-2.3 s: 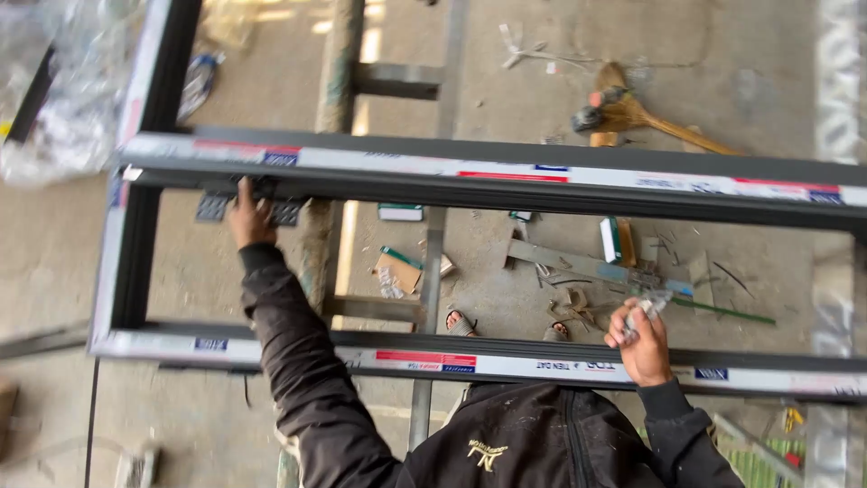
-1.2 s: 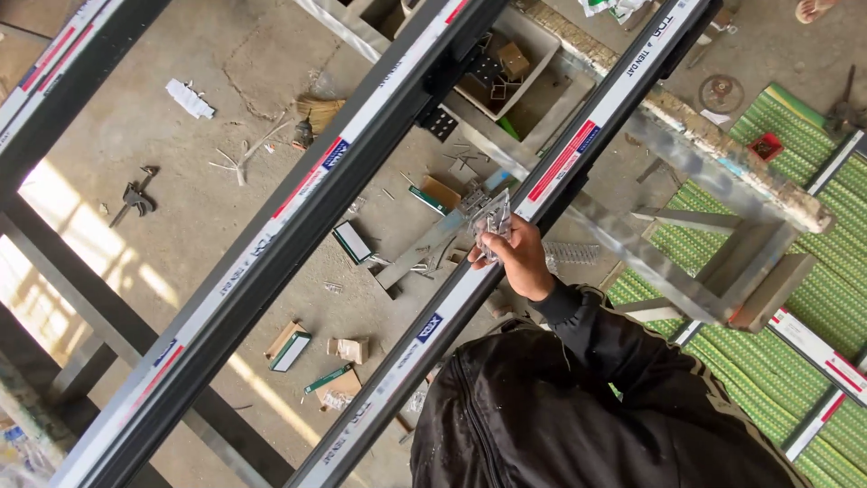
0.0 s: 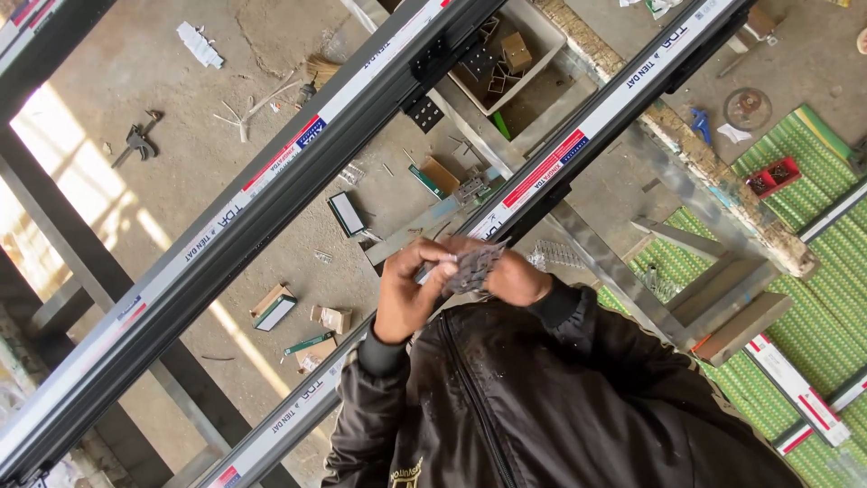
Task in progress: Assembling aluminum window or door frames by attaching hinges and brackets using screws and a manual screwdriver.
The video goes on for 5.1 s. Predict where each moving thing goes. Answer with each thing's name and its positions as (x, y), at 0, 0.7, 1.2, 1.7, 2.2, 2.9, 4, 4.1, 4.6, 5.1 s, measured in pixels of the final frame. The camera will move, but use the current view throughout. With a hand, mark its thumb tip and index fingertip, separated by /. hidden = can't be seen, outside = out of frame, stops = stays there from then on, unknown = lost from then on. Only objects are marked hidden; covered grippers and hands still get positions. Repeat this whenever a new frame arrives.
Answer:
clear plastic screw blister pack: (471, 267) (479, 250) (412, 373) (350, 486) outside outside outside outside outside outside
left hand: (457, 264)/(456, 259) (494, 246)/(496, 241) (410, 338)/(404, 336) outside outside outside outside outside outside outside
right hand: (494, 244)/(451, 244) (490, 251)/(493, 254) (419, 319)/(427, 317) outside outside outside outside outside outside outside

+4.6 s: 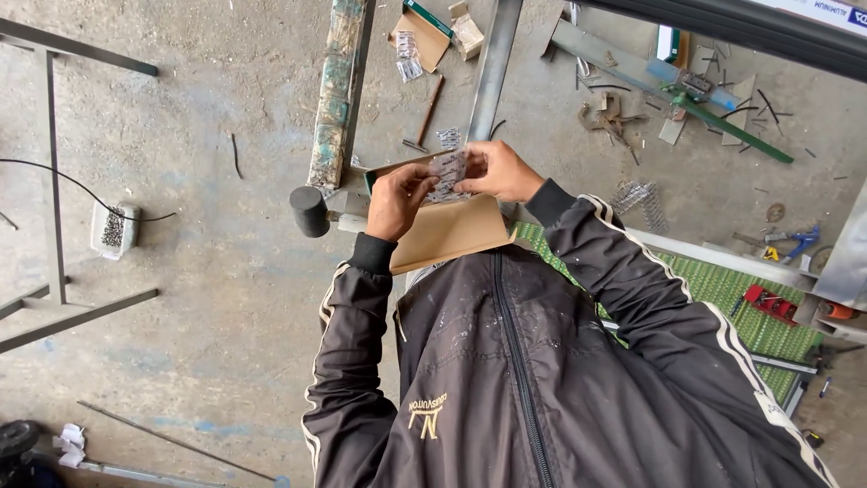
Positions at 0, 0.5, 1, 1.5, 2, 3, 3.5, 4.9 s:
clear plastic screw blister pack: (447, 168) (435, 185) (439, 181) (460, 157) (512, 179) (498, 165) stops
clear plastic screw blister pack: (440, 194) (441, 191) (442, 189) (443, 187) (427, 183) (407, 184) (422, 195) (455, 249)
left hand: (433, 180)/(433, 177) (415, 203)/(406, 183) (414, 199)/(405, 192) (419, 193)/(411, 177) (421, 199)/(416, 167) (407, 200)/(387, 193) (409, 191)/(403, 181) (443, 237)/(440, 231)
right hand: (451, 191)/(455, 166) (460, 188)/(452, 178) (452, 189)/(450, 190) (495, 164)/(489, 160) (569, 193)/(562, 189) (429, 187)/(433, 177) (438, 202)/(436, 199) (452, 225)/(423, 218)

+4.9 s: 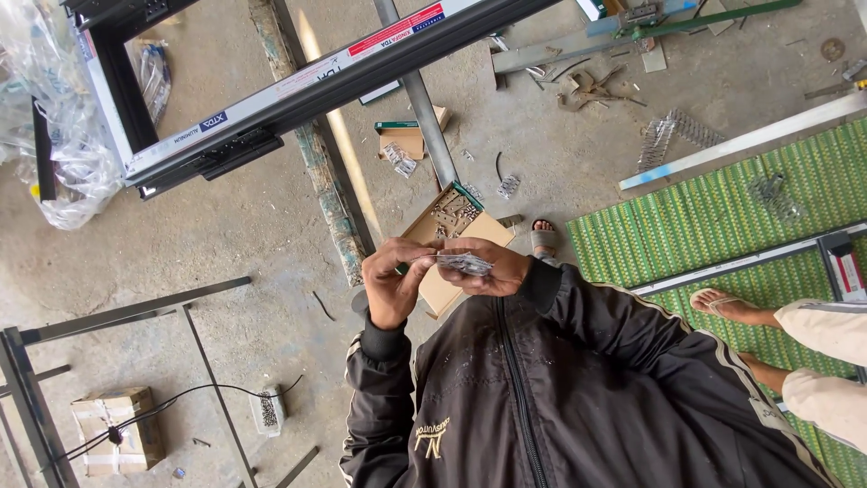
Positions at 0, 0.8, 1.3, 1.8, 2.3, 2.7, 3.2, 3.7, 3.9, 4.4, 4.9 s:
clear plastic screw blister pack: (462, 263) (431, 236) (415, 194) (427, 210) (448, 200) (463, 196) (468, 180) (477, 181) (470, 163) (451, 155) (409, 86)
left hand: (434, 257)/(432, 254) (419, 218)/(418, 222) (403, 173)/(406, 187) (401, 176)/(401, 187) (428, 200)/(424, 203) (462, 189)/(453, 170) (448, 181)/(432, 145) (435, 155)/(425, 165) (469, 176)/(453, 127) (457, 147)/(462, 142) (405, 67)/(403, 73)
right hand: (447, 246)/(425, 254) (430, 228)/(430, 225) (419, 199)/(414, 190) (414, 216)/(414, 203) (419, 223)/(415, 210) (432, 225)/(424, 221) (457, 188)/(438, 174) (455, 188)/(434, 167) (450, 179)/(435, 158) (427, 173)/(408, 160) (402, 97)/(410, 118)

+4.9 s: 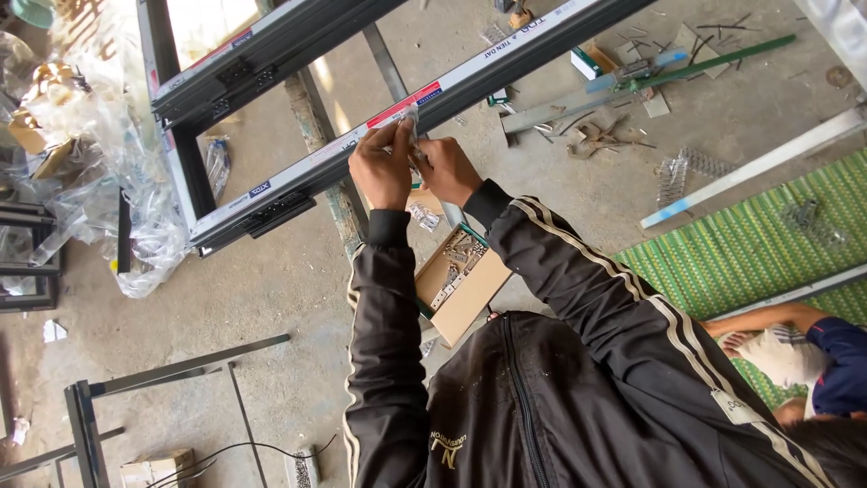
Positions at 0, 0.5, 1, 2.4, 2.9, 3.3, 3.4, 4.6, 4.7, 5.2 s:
clear plastic screw blister pack: (412, 140) (395, 133) (404, 152) (453, 268) (464, 256) (451, 265) (445, 268) hidden hidden hidden
left hand: (407, 125)/(406, 130) (375, 87)/(378, 91) (355, 77)/(361, 79) (451, 291)/(438, 266) (460, 287)/(452, 270) (456, 278)/(442, 258) (451, 271)/(446, 265) (427, 271)/(426, 278) (432, 277)/(426, 279) (424, 299)/(419, 288)
right hand: (407, 149)/(416, 166) (391, 136)/(405, 145) (385, 154)/(381, 145) (466, 264)/(446, 253) (478, 254)/(465, 242) (466, 255)/(454, 250) (459, 257)/(451, 254) (492, 234)/(490, 227) (479, 254)/(479, 251) (476, 262)/(476, 260)

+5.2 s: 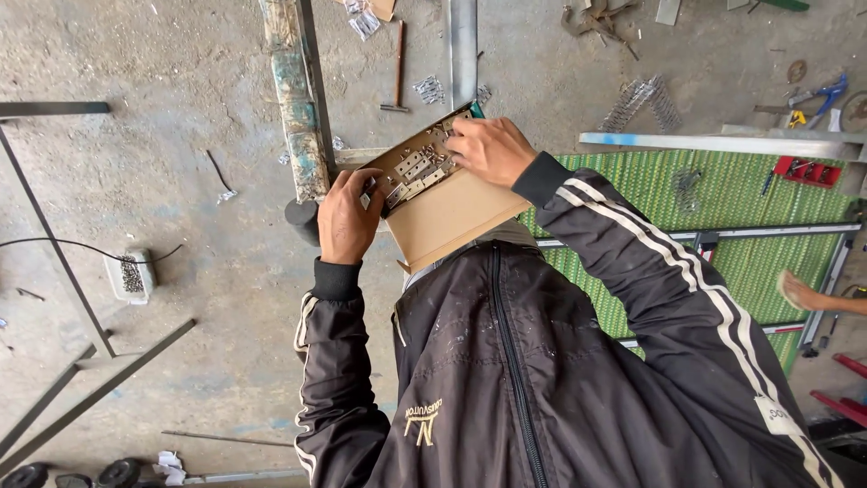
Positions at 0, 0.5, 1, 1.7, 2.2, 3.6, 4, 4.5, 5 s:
small metal plate with holes: hidden hidden hidden (464, 126) (467, 146) (527, 176) (729, 187) outside outside
small metal plate with holes: hidden hidden hidden hidden hidden (426, 240) (641, 197) (855, 131) outside
left hand: (383, 191)/(379, 175) (401, 197)/(396, 182) (425, 184)/(422, 172) (400, 170)/(401, 167) (428, 214)/(414, 198) (457, 259)/(442, 232) (634, 198)/(644, 200) outside/(858, 146) outside/(866, 15)
right hand: (456, 159)/(458, 156) (455, 156)/(459, 161) (456, 161)/(455, 163) (483, 130)/(484, 133) (484, 146)/(487, 152) (548, 177)/(550, 168) (755, 180)/(748, 185) outside outside

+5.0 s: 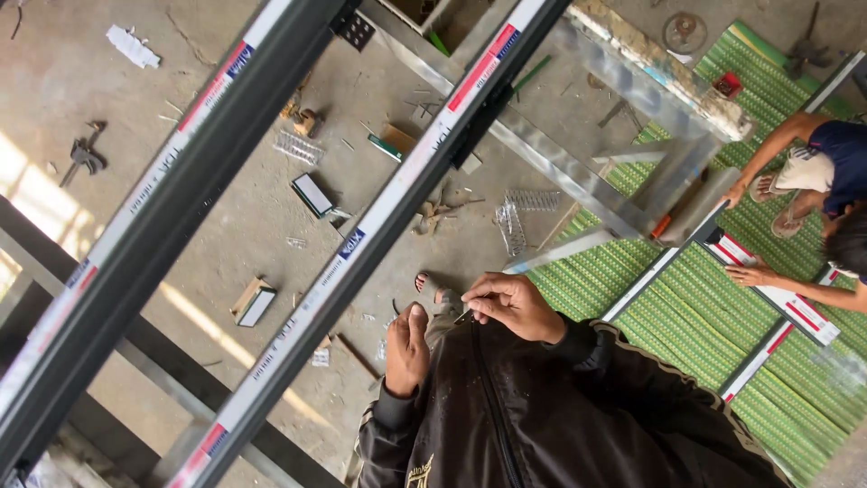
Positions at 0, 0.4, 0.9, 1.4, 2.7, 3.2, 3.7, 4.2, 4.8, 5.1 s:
small metal plate with holes: (465, 312) (415, 244) (475, 134) (499, 95) (445, 53) (434, 35) outside (598, 48) (598, 43) (600, 56)
small metal plate with holes: (427, 335) (401, 254) hidden hidden (401, 82) (422, 58) outside hidden hidden hidden
left hand: (415, 308)/(428, 330) (431, 262)/(430, 262) (307, 33)/(307, 38) (319, 24)/(284, 8) (381, 60)/(391, 41) (402, 34)/(416, 17) outside outside outside outside
right hand: (470, 304)/(462, 301) (431, 252)/(420, 242) (484, 130)/(476, 109) (506, 98)/(497, 82) (462, 65)/(452, 49) (456, 39)/(450, 31) (508, 1)/outside (601, 51)/(599, 46) (595, 56)/(596, 46) (597, 68)/(599, 56)

